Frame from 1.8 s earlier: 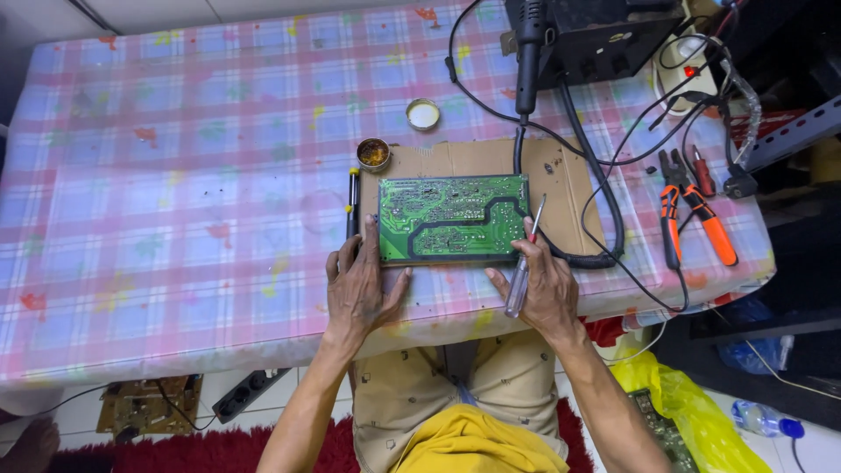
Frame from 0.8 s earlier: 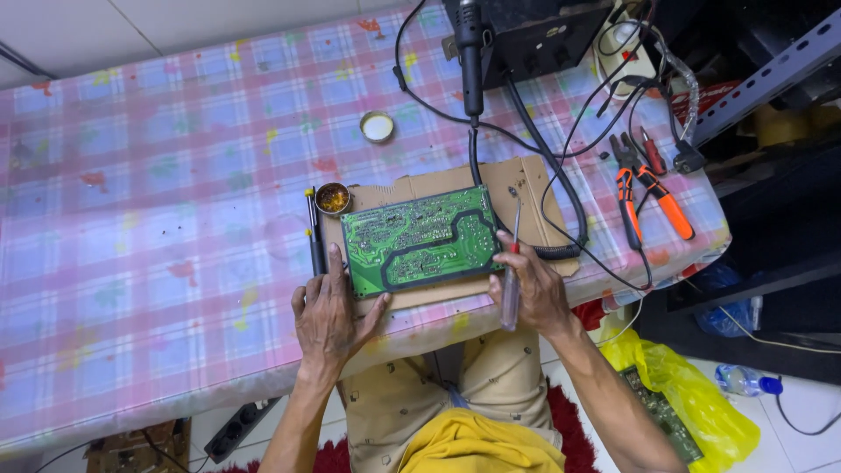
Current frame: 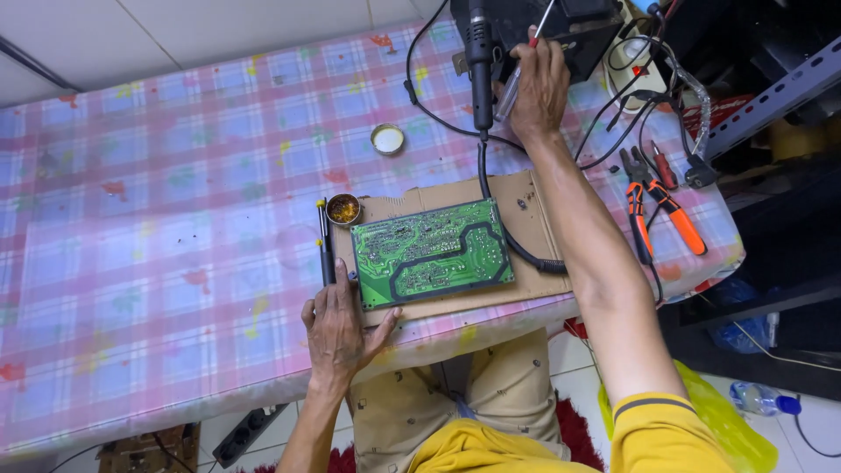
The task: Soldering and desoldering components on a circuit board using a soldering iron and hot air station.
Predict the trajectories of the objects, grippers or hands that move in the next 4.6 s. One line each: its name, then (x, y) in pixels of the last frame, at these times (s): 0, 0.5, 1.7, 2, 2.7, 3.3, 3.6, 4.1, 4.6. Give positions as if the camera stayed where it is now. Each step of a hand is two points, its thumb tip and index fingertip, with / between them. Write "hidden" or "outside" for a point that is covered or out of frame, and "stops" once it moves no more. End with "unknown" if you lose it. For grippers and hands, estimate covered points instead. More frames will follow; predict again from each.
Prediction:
green and tan circuit board: (432, 254) (432, 254) (432, 254) (432, 254) (432, 254) (432, 254) (432, 254) (410, 251) (395, 251)
screwdriver with clear and red handle: (523, 63) (520, 67) (540, 59) (545, 58) (508, 242) (506, 258) (535, 252) (504, 261) (493, 254)
left hand: (399, 313)/(338, 265) (397, 315)/(335, 267) outside/(491, 21) (420, 3)/(484, 20) (415, 250)/(392, 174) (396, 326)/(334, 264) (398, 324)/(334, 263) (392, 314)/(331, 258) (383, 315)/(313, 258)
right hand: (489, 79)/(516, 53) (493, 84)/(518, 56) (507, 73)/(532, 56) (514, 74)/(537, 56) (474, 241)/(492, 233) (475, 261)/(494, 250) (507, 250)/(526, 239) (487, 260)/(484, 254) (484, 259)/(475, 248)

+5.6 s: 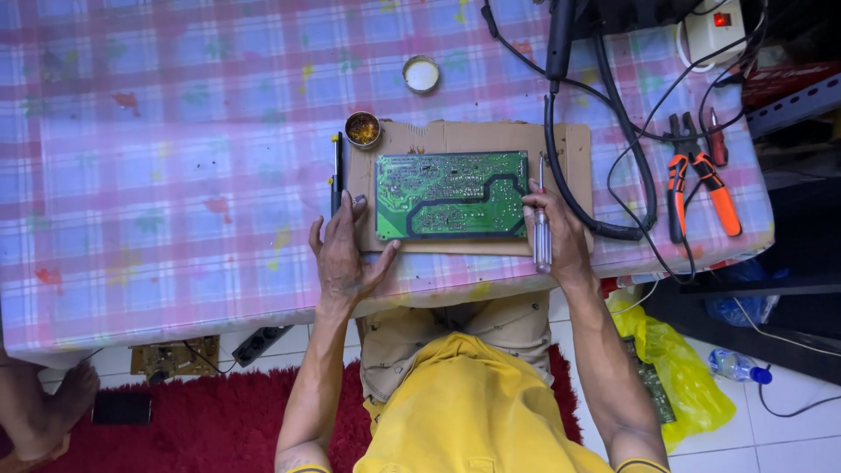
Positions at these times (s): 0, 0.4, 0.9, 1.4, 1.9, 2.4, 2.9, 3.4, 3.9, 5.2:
screwdriver with clear and red handle: (541, 215) (531, 204) (529, 193) (531, 198) (536, 200) (533, 199) (516, 231) stops
small round tin of amber flux: (363, 130) (363, 130) (363, 130) (363, 130) (363, 130) (363, 130) (363, 130) (338, 153) (392, 98) (443, 96)
round tin lid with white inside: (420, 75) (420, 75) (420, 75) (420, 75) (420, 75) (420, 75) (420, 75) (420, 68) (414, 85) (459, 88)
left hand: (400, 242)/(347, 193) (399, 254)/(350, 208) (391, 256)/(333, 216) (475, 320)/(474, 276) (510, 337)/(521, 330) (483, 301)/(494, 291) (341, 197)/(315, 137) (352, 177)/(330, 103) (410, 123)/(373, 22) (460, 113)/(417, 25)
right hand: (527, 210)/(523, 201) (513, 198)/(510, 190) (531, 195)/(516, 181) (545, 206)/(522, 186) (544, 203)/(531, 187) (515, 220)/(527, 203) (455, 161)/(462, 118) (413, 93)/(431, 32) (411, 112)/(426, 40) (438, 117)/(453, 53)

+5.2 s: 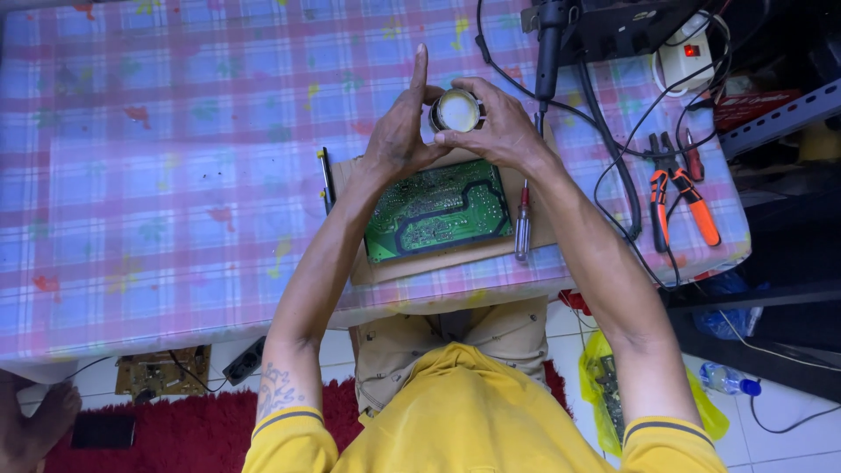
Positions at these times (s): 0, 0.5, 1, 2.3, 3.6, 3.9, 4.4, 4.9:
green and tan circuit board: (438, 212) (438, 212) (438, 212) (438, 212) (431, 212) (439, 214) (436, 218) (441, 193)
small round tin of amber flux: (443, 118) (446, 105) (472, 122) (449, 74) stops
round tin lid with white inside: (457, 112) (446, 126) hidden (446, 91) stops
left hand: (458, 134)/(420, 55) (455, 130)/(407, 50) (473, 147)/(428, 66) (433, 226)/(426, 184) (360, 248)/(348, 207) (355, 234)/(354, 227) (362, 224)/(361, 212) (365, 229)/(351, 191)
right hand: (438, 137)/(452, 81) (432, 136)/(459, 73) (455, 145)/(477, 85) (461, 151)/(474, 107) (448, 265)/(449, 165) (448, 272)/(449, 167) (463, 273)/(503, 198) (471, 255)/(531, 180)

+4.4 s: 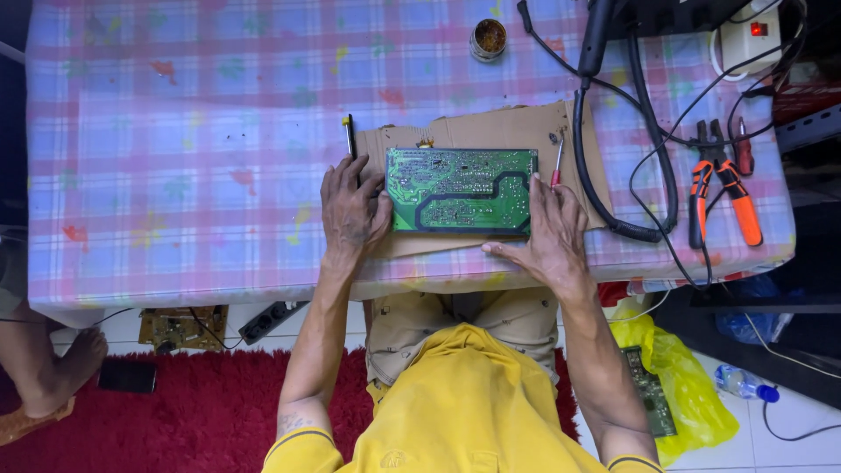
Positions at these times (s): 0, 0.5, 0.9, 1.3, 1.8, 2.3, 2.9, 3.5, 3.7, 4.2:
green and tan circuit board: (461, 192) (470, 165) (468, 150) (476, 172) (486, 166) (468, 182) (462, 175) (449, 176) (454, 172) (459, 193)
left hand: (384, 192)/(384, 180) (388, 197)/(377, 156) (386, 188)/(370, 150) (383, 196)/(384, 164) (385, 173)/(394, 140) (424, 178)/(416, 139) (390, 152)/(386, 142) (356, 181)/(362, 157) (365, 179)/(364, 150) (361, 203)/(373, 207)
right hand: (485, 250)/(534, 175) (496, 232)/(566, 157) (523, 198)/(571, 140) (563, 183)/(575, 150) (584, 171)/(586, 153) (567, 178)/(569, 159) (560, 173)/(561, 155) (539, 170)/(540, 151) (538, 170)/(547, 143) (592, 220)/(566, 179)

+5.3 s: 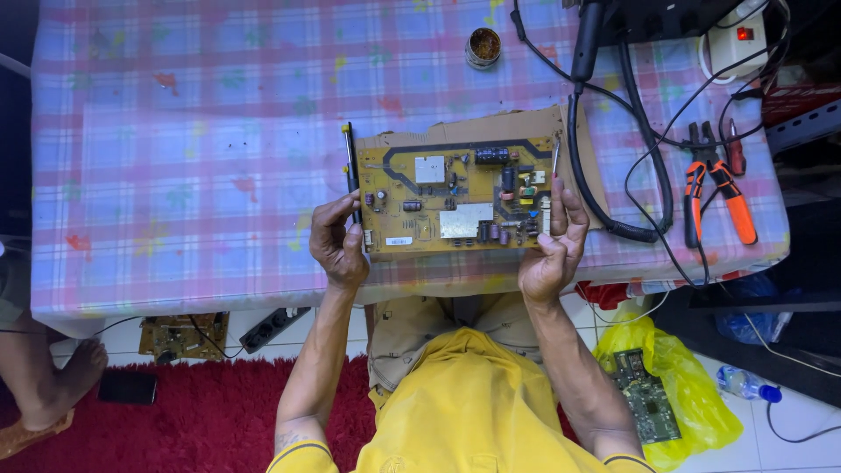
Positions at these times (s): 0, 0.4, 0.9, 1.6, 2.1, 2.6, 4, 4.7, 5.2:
left hand: (354, 223)/(349, 200) (354, 226)/(346, 194) (364, 232)/(366, 210) (363, 191)/(364, 184) (374, 209)/(366, 193) (380, 214)/(376, 195) (373, 223)/(366, 200) (359, 204)/(344, 194) (364, 215)/(363, 205)
right hand: (543, 236)/(572, 195) (545, 240)/(573, 190) (560, 253)/(600, 184) (493, 177)/(531, 134) (504, 175)/(537, 136) (509, 170)/(544, 131) (492, 203)/(530, 156) (488, 210)/(528, 159) (489, 209)/(530, 161)

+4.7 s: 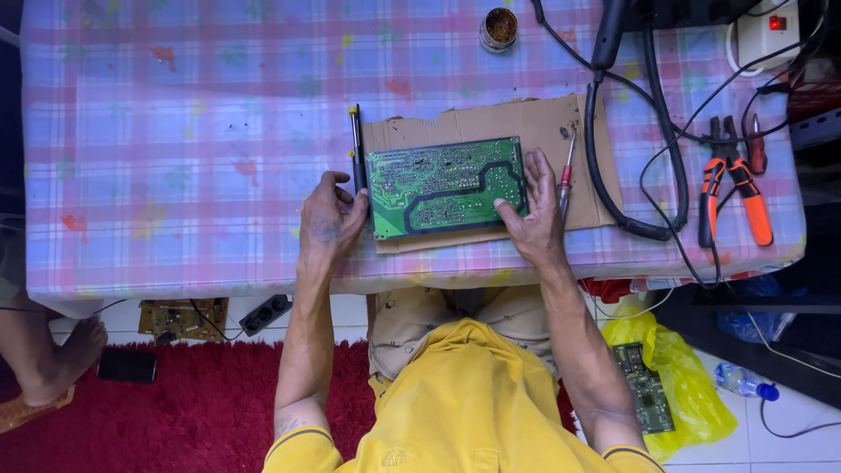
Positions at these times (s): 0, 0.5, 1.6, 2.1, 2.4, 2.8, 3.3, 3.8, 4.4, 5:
green and tan circuit board: (447, 188) (448, 187) (461, 213) (466, 213) (468, 214) (474, 220) (452, 197) (448, 195) stops
left hand: (364, 192)/(348, 181) (369, 204)/(368, 193) (361, 220)/(365, 227) (374, 222)/(370, 224) (378, 224)/(370, 223) (378, 231)/(372, 227) (378, 221)/(364, 191) (376, 216)/(364, 187) (355, 165)/(339, 165) (358, 154)/(345, 162)
right hand: (496, 202)/(541, 150) (498, 202)/(543, 153) (533, 241)/(572, 233) (536, 238)/(577, 225) (538, 238)/(585, 220) (535, 242)/(591, 219) (506, 204)/(539, 160) (497, 203)/(525, 158) (573, 140)/(576, 121) (682, 53)/(693, 36)

